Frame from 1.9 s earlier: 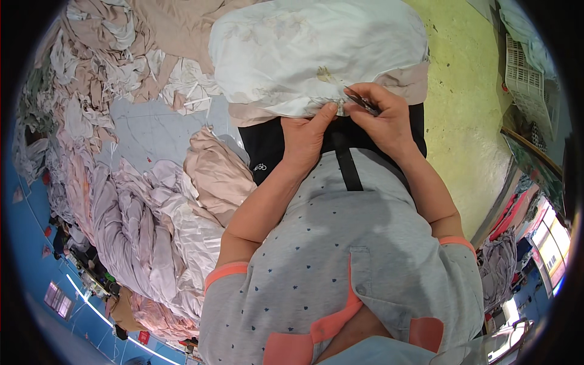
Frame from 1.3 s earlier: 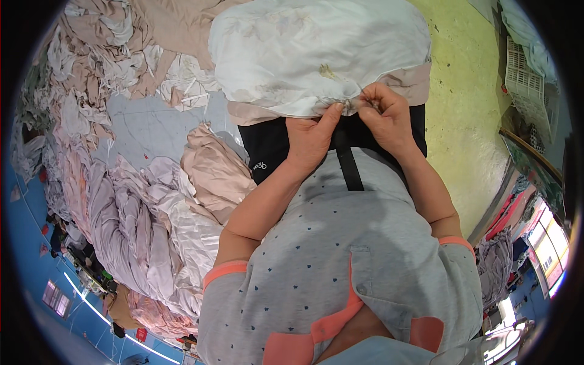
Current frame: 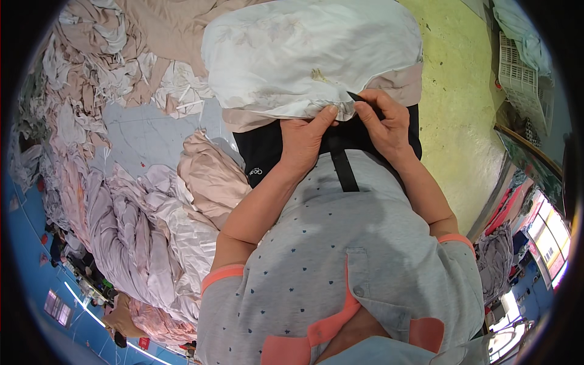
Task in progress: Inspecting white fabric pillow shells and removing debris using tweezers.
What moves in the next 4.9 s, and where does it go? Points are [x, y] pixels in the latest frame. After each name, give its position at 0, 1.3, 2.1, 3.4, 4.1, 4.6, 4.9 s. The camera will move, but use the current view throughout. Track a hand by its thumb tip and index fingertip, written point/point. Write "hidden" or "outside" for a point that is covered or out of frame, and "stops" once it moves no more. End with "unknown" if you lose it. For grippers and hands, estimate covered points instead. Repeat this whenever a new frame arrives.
white floral pillow shell with beige backing: [312, 57] [312, 57] [317, 49] [318, 48] [321, 50] stops
small black thread snips: [364, 103] [362, 108] [404, 88] [389, 72] [406, 146] [423, 90] [462, 159]
left hand: [333, 107]/[332, 100] [328, 106]/[329, 99] [321, 98]/[326, 95] [342, 95]/[346, 102] [340, 97]/[343, 106] [340, 99]/[342, 108] [339, 94]/[340, 102]
right hand: [355, 109]/[358, 98] [346, 110]/[349, 107] [396, 93]/[399, 85] [372, 70]/[372, 71] [399, 149]/[391, 146] [410, 89]/[410, 85] [440, 155]/[438, 157]

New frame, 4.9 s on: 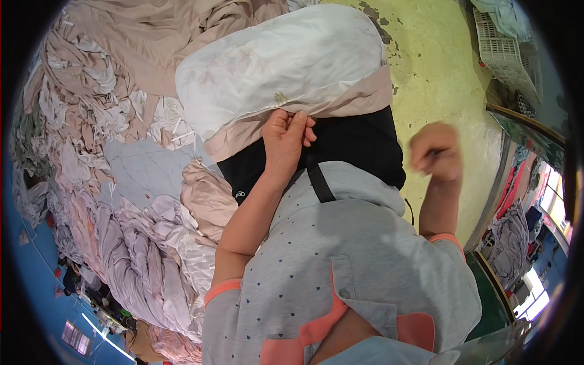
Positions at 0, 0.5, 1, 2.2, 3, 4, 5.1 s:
white floral pillow shell with beige backing: [283, 73] [286, 69] [282, 68] [291, 67] stops
small black thread snips: [434, 153] [378, 116] [413, 94] [411, 96] [387, 145] [388, 107] [380, 107]
left hand: [303, 112]/[306, 120] [298, 110]/[301, 115] [300, 109]/[303, 115] [352, 109]/[357, 107] [367, 103]/[366, 101] [359, 102]/[359, 96] [356, 105]/[358, 105]
right hand: [409, 154]/[408, 156] [359, 121]/[363, 109] [400, 83]/[399, 83] [400, 90]/[403, 93] [375, 143]/[380, 142] [383, 115]/[390, 103] [379, 111]/[383, 102]

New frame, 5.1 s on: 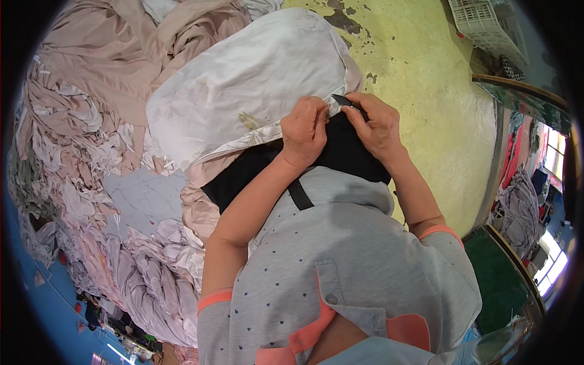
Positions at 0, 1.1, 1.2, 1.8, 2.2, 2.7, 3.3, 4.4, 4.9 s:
white floral pillow shell with beige backing: [251, 87] [241, 95] [241, 95] [247, 85] stops
small black thread snips: [349, 104] [370, 116] [332, 113] [314, 78] [305, 82] [298, 92] [276, 98] stops
left hand: [323, 107]/[325, 107] [189, 208]/[196, 206] [174, 209]/[180, 210] [286, 99]/[281, 87] [296, 142]/[288, 147] [256, 105]/[266, 113] [262, 114]/[265, 117] [259, 116]/[262, 118] [264, 113]/[268, 119]
right hand: [349, 108]/[351, 98] [373, 112]/[359, 109] [330, 120]/[326, 99] [311, 88]/[311, 80] [300, 94]/[304, 84] [296, 98]/[298, 90] [274, 105]/[282, 98] [277, 102]/[282, 97] [276, 106]/[283, 102]

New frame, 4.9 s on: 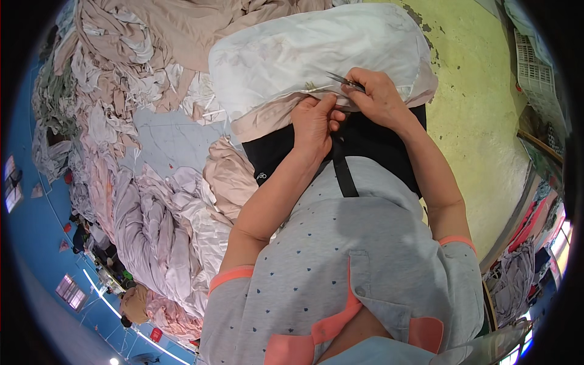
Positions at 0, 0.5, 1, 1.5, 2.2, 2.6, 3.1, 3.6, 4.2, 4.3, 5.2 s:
white floral pillow shell with beige backing: [319, 62] [320, 60] [323, 58] [323, 59] [319, 64] [314, 62] [315, 63] [311, 64] stops
small black thread snips: [348, 82] [344, 81] [345, 81] [344, 81] [357, 78] [345, 88] [360, 71] [346, 79] [284, 113] stops
left hand: [332, 92]/[333, 99] [320, 111]/[325, 118] [337, 93]/[335, 88] [322, 85]/[323, 89] [344, 132]/[343, 127] [257, 132]/[248, 124] [248, 122]/[241, 118] [270, 122]/[263, 115] [272, 126]/[261, 110] stops
right hand: [346, 89]/[353, 88] [345, 85]/[352, 85] [345, 85]/[350, 88] [343, 86]/[350, 87] [348, 85]/[351, 87] [339, 100]/[345, 83] [350, 79]/[355, 75] [333, 84]/[336, 72] [297, 117]/[278, 104] stops

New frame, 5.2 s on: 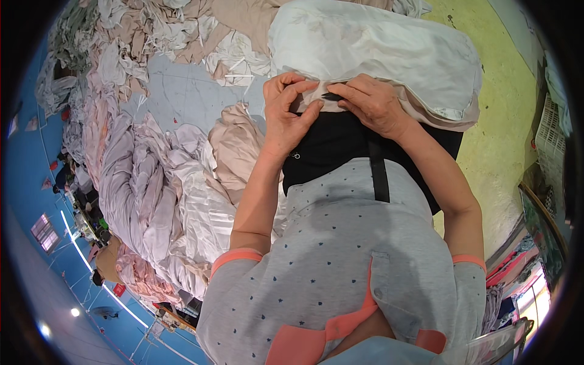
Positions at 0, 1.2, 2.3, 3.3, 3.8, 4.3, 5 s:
white floral pillow shell with beige backing: [374, 58] [374, 57] [358, 51] [375, 58] [383, 57] [384, 58] [375, 62]
small black thread snips: [334, 97] [356, 82] [417, 65] [472, 115] [469, 119] [469, 124] [466, 129]
left hand: [319, 105]/[314, 87] [312, 103]/[305, 85] [268, 94]/[266, 89] [266, 111]/[265, 109] [294, 109]/[286, 95] [300, 107]/[292, 90] [380, 133]/[386, 124]
right hand: [346, 105]/[333, 87] [350, 94]/[348, 72] [415, 68]/[414, 57] [466, 111]/[469, 108] [463, 112]/[468, 111] [462, 119]/[469, 114] [462, 124]/[467, 115]

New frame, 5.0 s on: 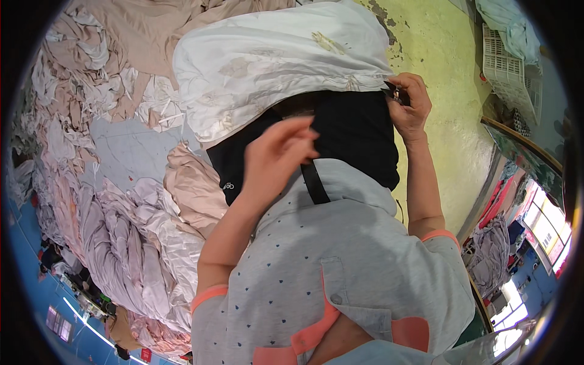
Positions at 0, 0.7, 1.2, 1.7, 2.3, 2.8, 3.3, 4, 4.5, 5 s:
small black thread snips: [397, 93] [342, 84] [347, 82] [337, 84] [354, 105] [348, 105] [348, 104] [362, 104] [368, 128] [347, 100]
left hand: [299, 137]/[302, 126] [316, 85]/[315, 88] [317, 85]/[316, 89] [318, 85]/[314, 93] [325, 90]/[319, 96] [328, 95]/[327, 91] [329, 94]/[330, 90] [329, 94]/[328, 89] [324, 95]/[322, 90] [331, 103]/[331, 97]
right hand: [392, 90]/[393, 80] [337, 90]/[334, 79] [344, 86]/[347, 81] [339, 88]/[340, 80] [347, 112]/[353, 96] [350, 113]/[354, 95] [352, 113]/[354, 96] [351, 107]/[357, 90] [349, 124]/[349, 119] [341, 102]/[343, 90]

